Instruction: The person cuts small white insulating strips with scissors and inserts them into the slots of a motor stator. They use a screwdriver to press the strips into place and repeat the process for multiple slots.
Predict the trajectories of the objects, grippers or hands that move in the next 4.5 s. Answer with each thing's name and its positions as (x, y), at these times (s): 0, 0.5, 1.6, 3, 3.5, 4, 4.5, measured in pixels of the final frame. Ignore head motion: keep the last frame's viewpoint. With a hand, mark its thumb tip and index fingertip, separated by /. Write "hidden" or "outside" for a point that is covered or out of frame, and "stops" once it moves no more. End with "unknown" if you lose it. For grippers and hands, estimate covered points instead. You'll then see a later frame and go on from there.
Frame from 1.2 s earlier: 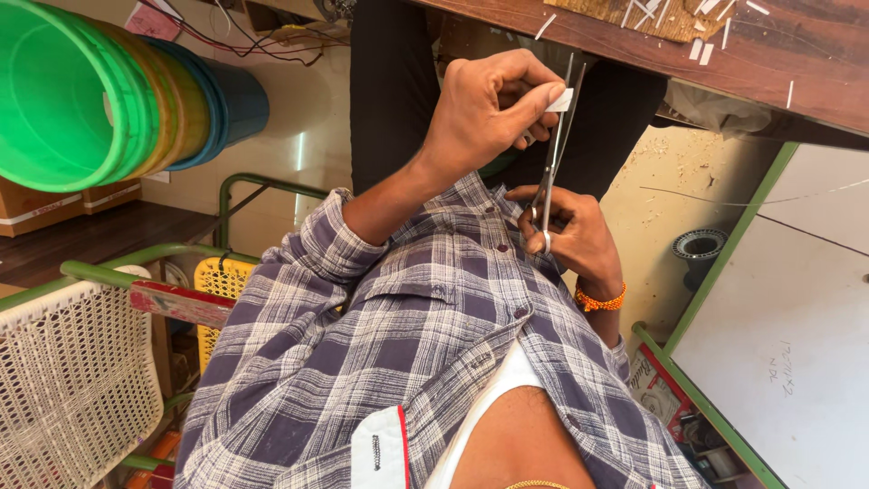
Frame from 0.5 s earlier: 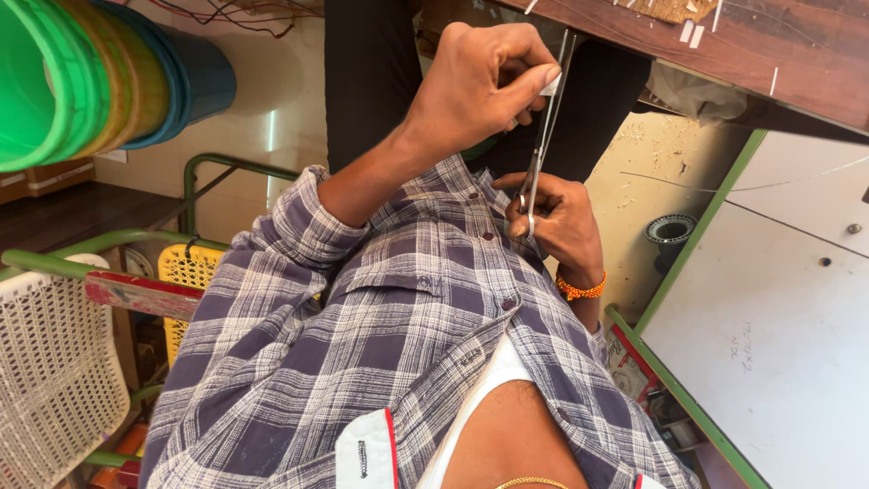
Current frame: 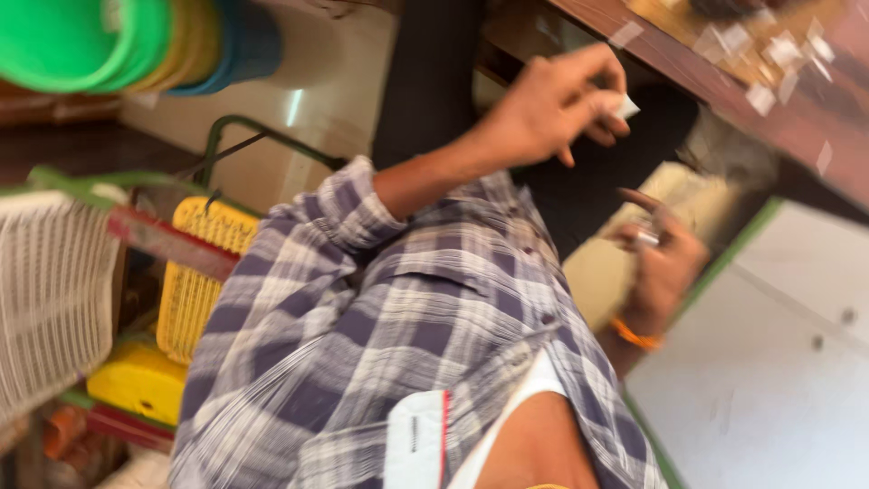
steel scissors: (648, 239) hidden outside stops
small white insulating strip: (625, 107) (588, 119) (646, 109) (679, 102) (639, 112) (648, 121) (638, 127)
left hand: (616, 100)/(616, 96) (592, 121)/(605, 96) (637, 102)/(634, 96) (665, 105)/(680, 90) (650, 104)/(640, 101) (649, 115)/(634, 117) (662, 113)/(651, 105)

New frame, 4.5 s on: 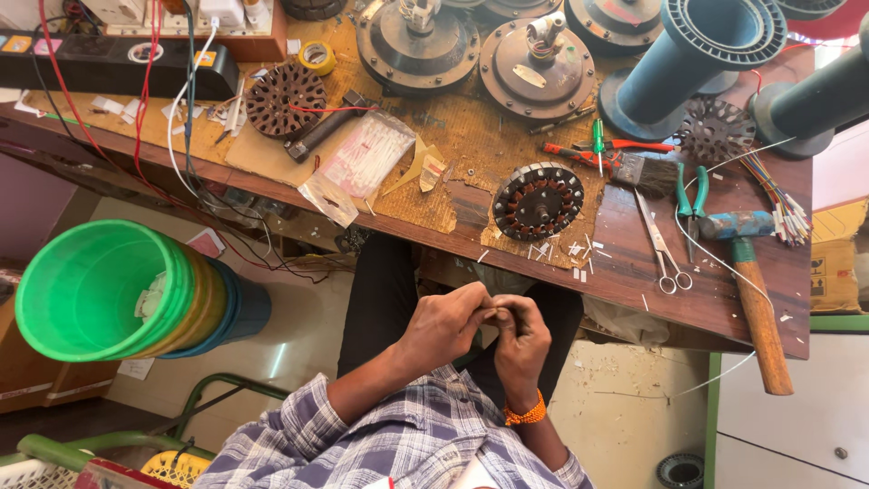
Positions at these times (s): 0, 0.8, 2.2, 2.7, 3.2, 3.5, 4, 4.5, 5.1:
small white insulating strip: (486, 323) (477, 331) hidden hidden (534, 366) (544, 339) (511, 325) stops
left hand: (491, 312)/(483, 309) (471, 339)/(468, 323) unknown
right hand: (499, 307)/(496, 302) (488, 328)/(488, 325) unknown

